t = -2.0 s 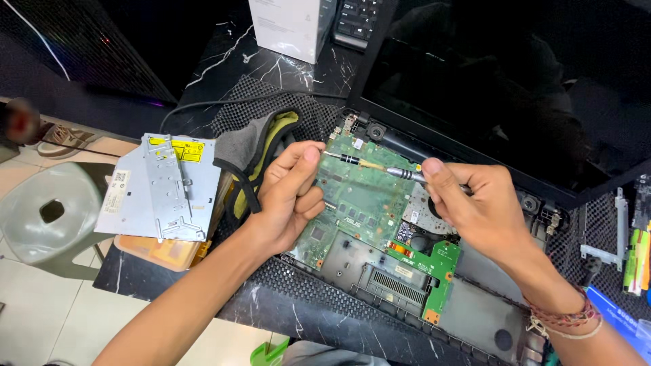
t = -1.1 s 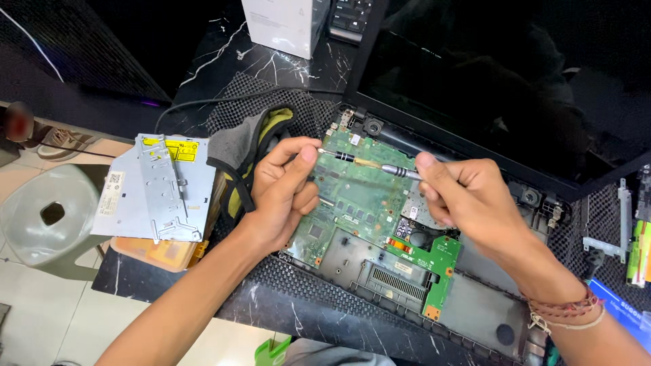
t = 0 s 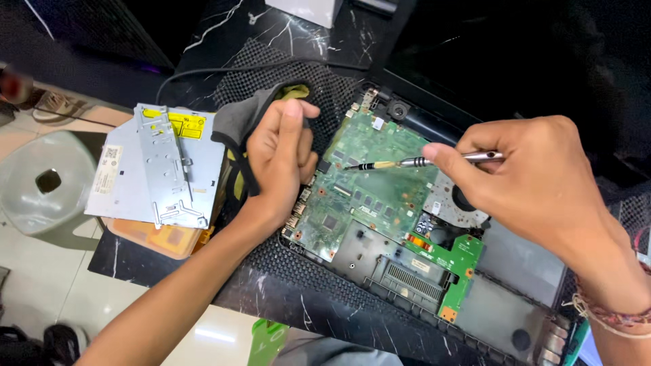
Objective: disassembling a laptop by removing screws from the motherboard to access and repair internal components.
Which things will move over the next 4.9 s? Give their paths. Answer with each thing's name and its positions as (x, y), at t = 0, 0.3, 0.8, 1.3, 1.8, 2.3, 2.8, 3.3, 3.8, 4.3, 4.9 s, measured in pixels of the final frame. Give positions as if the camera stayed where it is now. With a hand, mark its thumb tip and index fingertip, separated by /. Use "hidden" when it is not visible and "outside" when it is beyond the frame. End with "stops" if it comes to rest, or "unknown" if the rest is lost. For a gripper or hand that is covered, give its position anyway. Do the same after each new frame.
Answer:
silver precision screwdriver: (419, 162) (405, 150) (403, 154) (395, 154) (390, 155) (385, 157) (382, 159) (376, 154) (388, 114) (381, 115) (370, 130)
small black screw: (345, 169) (340, 160) (337, 162) (333, 162) (333, 162) (332, 163) (333, 165) (332, 164) hidden hidden hidden
left hand: (292, 105)/(315, 118) (296, 102)/(317, 117) (296, 100)/(317, 117) (295, 100)/(317, 118) (308, 101)/(325, 119) (308, 101)/(323, 122) (307, 101)/(324, 123) (324, 112)/(350, 135) (360, 155)/(354, 148) (345, 154)/(359, 143) (369, 166)/(354, 159)
right hand: (430, 148)/(467, 189) (418, 137)/(449, 165) (414, 140)/(446, 164) (401, 143)/(435, 161) (395, 142)/(433, 162) (392, 145)/(429, 160) (392, 154)/(426, 156) (387, 142)/(428, 153) (395, 119)/(388, 103) (342, 130)/(363, 126) (337, 149)/(377, 129)

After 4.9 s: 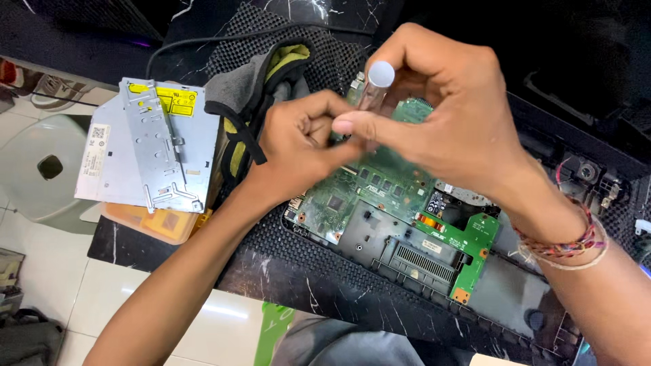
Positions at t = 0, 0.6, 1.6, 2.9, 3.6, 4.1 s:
silver precision screwdriver: (370, 100) (368, 85) (372, 83) (350, 101) (354, 98) (359, 83)
left hand: (371, 142)/(354, 134) (359, 127)/(360, 139) (312, 102)/(342, 95) (294, 78)/(326, 91) stops
right hand: (334, 123)/(378, 98) (344, 118)/(347, 73) (344, 92)/(369, 73) (324, 120)/(363, 72) (340, 121)/(376, 66) (332, 103)/(385, 42)

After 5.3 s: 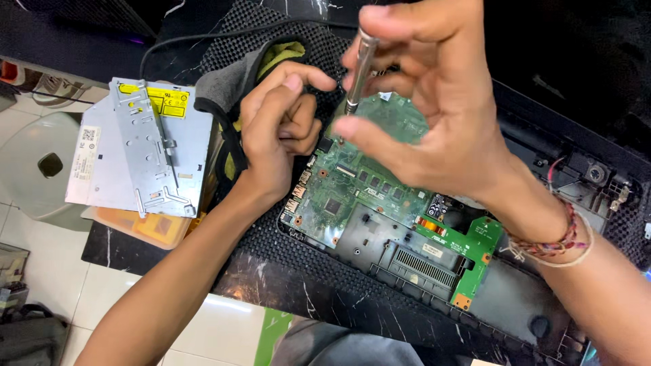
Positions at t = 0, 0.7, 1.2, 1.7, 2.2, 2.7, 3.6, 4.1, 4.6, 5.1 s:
silver precision screwdriver: (356, 83) (366, 82) (365, 84) (356, 91) (339, 101) (377, 98) (362, 92) (367, 95) (367, 92) (359, 90)
right hand: (336, 127)/(381, 30) (336, 100)/(396, 29) (364, 102)/(391, 31) (334, 114)/(378, 38) (330, 114)/(350, 55) (351, 116)/(422, 56) (335, 123)/(386, 46) (340, 123)/(405, 49) (341, 121)/(402, 47) (341, 128)/(387, 43)

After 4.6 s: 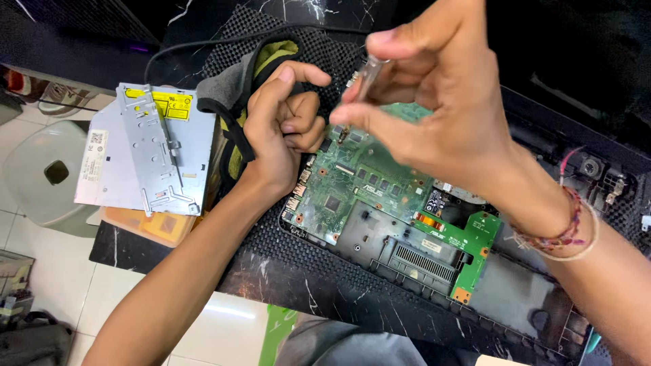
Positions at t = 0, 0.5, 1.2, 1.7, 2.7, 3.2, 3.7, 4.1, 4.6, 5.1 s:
silver precision screwdriver: (361, 91) (354, 90) (362, 95) (369, 87) (379, 84) hidden hidden hidden hidden hidden
left hand: (287, 74)/(322, 86) (288, 73)/(322, 85) (291, 70)/(326, 85) (258, 67)/(310, 41) (275, 67)/(327, 39) (251, 66)/(303, 61) (231, 55)/(281, 76) (230, 51)/(280, 73) (234, 51)/(284, 73) (236, 48)/(286, 70)
right hand: (338, 120)/(393, 48) (338, 126)/(379, 44) (350, 106)/(361, 74) (339, 115)/(384, 48) (359, 103)/(370, 71) unknown

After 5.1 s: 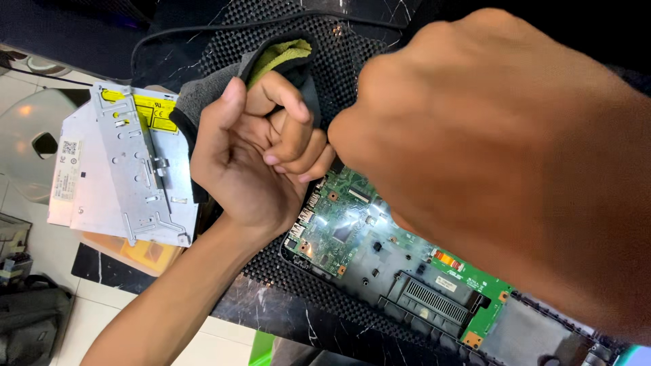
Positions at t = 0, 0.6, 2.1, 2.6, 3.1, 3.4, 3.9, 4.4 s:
silver precision screwdriver: hidden hidden hidden hidden (572, 150) (650, 223) (625, 209) (519, 244)
bunch of small black screws: hidden hidden hidden hidden hidden hidden (410, 236) (417, 248)
left hand: (239, 86)/(303, 120) (232, 93)/(288, 131) (345, 179)/(349, 176) (358, 171)/(340, 160) (397, 156)/(380, 205) (459, 172)/(426, 201) (410, 164)/(461, 196) (381, 146)/(494, 158)
right hand: (474, 230)/(434, 203) (370, 198)/(360, 179) unknown

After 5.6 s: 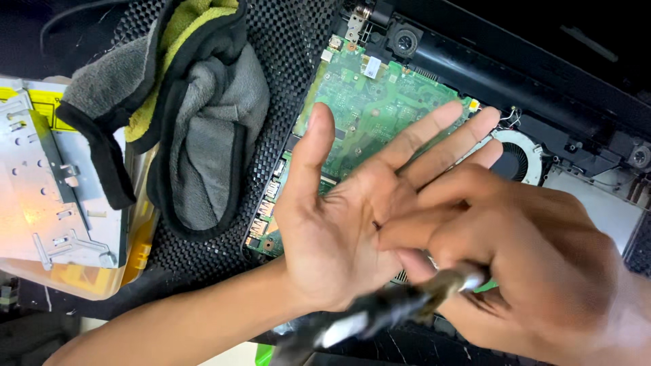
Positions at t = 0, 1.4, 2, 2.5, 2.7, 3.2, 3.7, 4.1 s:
silver precision screwdriver: (432, 290) (440, 312) (649, 126) (523, 78) (500, 79) (447, 176) (475, 175) (479, 177)
bunch of small black screws: (377, 227) (382, 235) (355, 198) hidden hidden hidden hidden hidden
small black screw: hidden hidden hidden hidden (402, 171) (358, 132) (365, 149) (369, 153)
left hand: (318, 106)/(463, 110) (326, 108)/(474, 113) (339, 97)/(427, 129) (400, 216)/(393, 164) (390, 195)/(391, 171) (347, 140)/(360, 127) (346, 152)/(369, 142) (352, 159)/(368, 148)
right hand: (407, 238)/(404, 244) (397, 258)/(467, 271) (452, 243)/(551, 221) (421, 178)/(492, 126) (405, 173)/(472, 123) (476, 178)/(461, 223) (507, 181)/(513, 214) (516, 177)/(514, 208)

